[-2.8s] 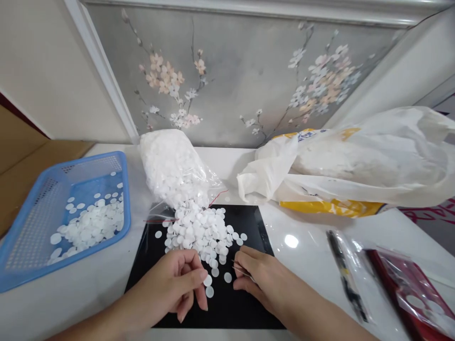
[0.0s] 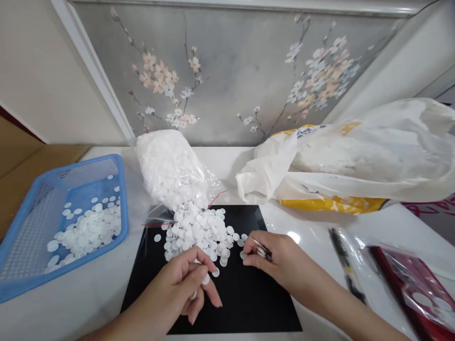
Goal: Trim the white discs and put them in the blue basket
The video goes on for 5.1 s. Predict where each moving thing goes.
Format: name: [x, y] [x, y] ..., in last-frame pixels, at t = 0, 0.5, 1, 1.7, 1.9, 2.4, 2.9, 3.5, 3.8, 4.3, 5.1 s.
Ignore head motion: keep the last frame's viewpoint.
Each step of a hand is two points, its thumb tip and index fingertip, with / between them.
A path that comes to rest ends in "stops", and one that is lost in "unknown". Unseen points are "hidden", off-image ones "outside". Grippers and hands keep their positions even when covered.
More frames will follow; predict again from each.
small metal thread snips: [262, 250] [256, 263] [265, 244] [246, 270] [245, 267] [247, 250] [238, 273] [247, 269] [251, 258] [247, 257] [253, 266]
left hand: [214, 262]/[212, 276] [210, 255]/[212, 269] [206, 251]/[203, 274] [209, 255]/[220, 266] [217, 268]/[216, 291] [203, 279]/[211, 292] [207, 272]/[207, 272] [211, 273]/[214, 283] [214, 269]/[209, 286] [212, 266]/[202, 277] [202, 274]/[205, 289]
right hand: [247, 255]/[251, 259] [244, 267]/[241, 275] [244, 243]/[260, 262] [236, 282]/[237, 280] [237, 282]/[237, 278] [231, 256]/[233, 258] [227, 275]/[229, 286] [232, 268]/[232, 280] [229, 266]/[237, 272] [228, 266]/[237, 266] [239, 271]/[239, 282]

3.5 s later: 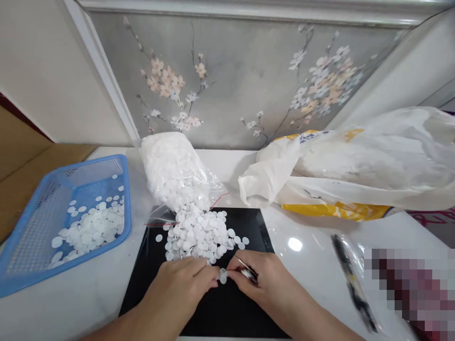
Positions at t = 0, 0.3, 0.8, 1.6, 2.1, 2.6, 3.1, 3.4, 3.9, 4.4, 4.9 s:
small metal thread snips: [248, 272] [252, 260] [249, 259] [254, 269] [247, 277] [251, 252] [254, 240] [256, 231] [245, 280] [270, 288] [280, 281]
handful of white discs: hidden hidden [194, 289] [191, 287] [189, 285] [193, 277] [190, 287] hidden hidden hidden hidden
white plastic disc: hidden hidden hidden [231, 296] [231, 296] [231, 296] [231, 296] [231, 296] [230, 294] [235, 296] [238, 285]
left hand: [212, 274]/[214, 285] [215, 270]/[210, 287] [214, 267]/[203, 277] [203, 275]/[205, 290] [209, 268]/[202, 276] [215, 279]/[208, 276] [202, 255]/[205, 279] [188, 240]/[176, 281] [114, 199]/[117, 203] [243, 306]/[241, 285] [255, 286]/[244, 292]
right hand: [233, 270]/[233, 282] [230, 267]/[238, 274] [229, 268]/[238, 268] [241, 273]/[240, 284] [236, 297]/[234, 288] [236, 251]/[246, 284] [190, 266]/[198, 296] [224, 230]/[245, 261] [240, 297]/[233, 293] [233, 293]/[238, 299] [244, 274]/[247, 277]

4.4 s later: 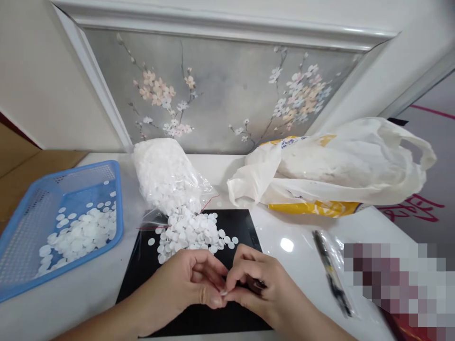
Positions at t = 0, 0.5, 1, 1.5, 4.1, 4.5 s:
small metal thread snips: [256, 282] [264, 276] [238, 266] [231, 277] hidden [233, 267]
white plastic disc: [224, 293] [227, 282] [221, 270] [222, 271] [222, 283] [220, 280]
left hand: [231, 300]/[229, 282] [240, 280]/[232, 288] [229, 265]/[228, 274] [230, 267]/[232, 276] [227, 277]/[228, 286] [225, 270]/[225, 281]
right hand: [222, 290]/[227, 296] [232, 271]/[235, 274] [246, 276]/[231, 238] [248, 291]/[227, 258] unknown

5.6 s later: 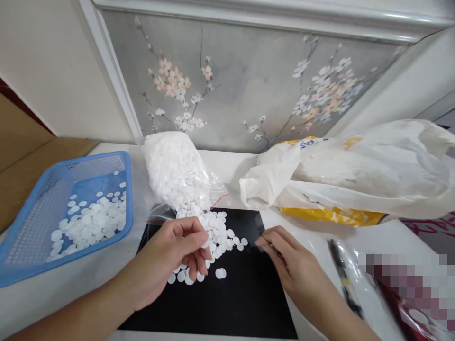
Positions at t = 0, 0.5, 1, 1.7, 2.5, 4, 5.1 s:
small metal thread snips: [276, 251] [228, 288] [243, 276] [264, 260] [257, 273] [253, 271] [256, 273]
white plastic disc: hidden hidden hidden hidden [233, 273] [228, 284] [233, 288]
left hand: [213, 233]/[205, 252] [205, 269]/[209, 261] [199, 278]/[212, 264] [213, 280]/[224, 288] [205, 289]/[221, 284] [223, 284]/[224, 295] [227, 279]/[225, 281]
right hand: [265, 241]/[260, 252] [230, 279]/[208, 272] [244, 259]/[234, 266] [241, 259]/[244, 268] [244, 268]/[240, 278] [228, 275]/[238, 292] [230, 273]/[240, 286]

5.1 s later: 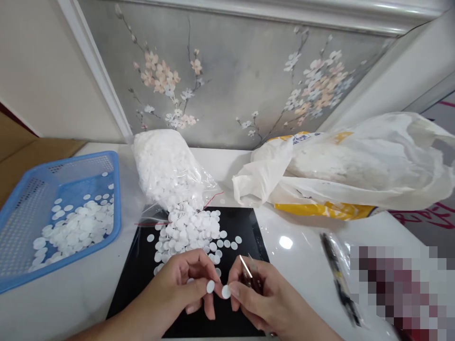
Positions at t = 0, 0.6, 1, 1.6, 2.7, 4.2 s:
small metal thread snips: [250, 275] [250, 272] [244, 258] [255, 280] [243, 277] [239, 284]
white plastic disc: [226, 292] [226, 286] [233, 270] [214, 284] [222, 278] [223, 281]
white plastic disc: [210, 286] [212, 288] [210, 269] hidden hidden hidden
left hand: [219, 283]/[218, 285] [221, 268]/[230, 273] [218, 264]/[214, 280] [220, 277]/[211, 292] [235, 268]/[231, 283] [234, 273]/[223, 285]
right hand: [222, 277]/[234, 288] [224, 272]/[235, 288] [225, 254]/[226, 278] [223, 276]/[220, 273] [254, 290]/[240, 249] [254, 292]/[233, 265]

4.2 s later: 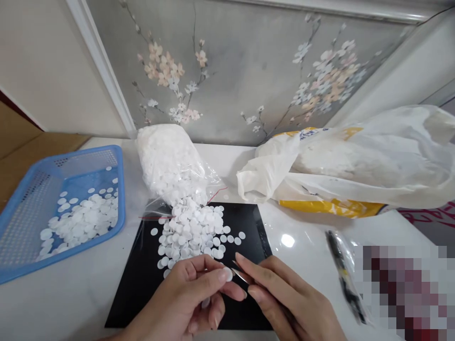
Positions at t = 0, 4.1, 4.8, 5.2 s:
small metal thread snips: [242, 277] hidden [298, 252] [267, 252]
left hand: [238, 265]/[226, 278] [232, 269]/[228, 270] [186, 217]/[196, 222] [195, 224]/[195, 248]
right hand: [258, 285]/[236, 258] [273, 275]/[247, 245] [283, 239]/[278, 248] [255, 237]/[246, 242]

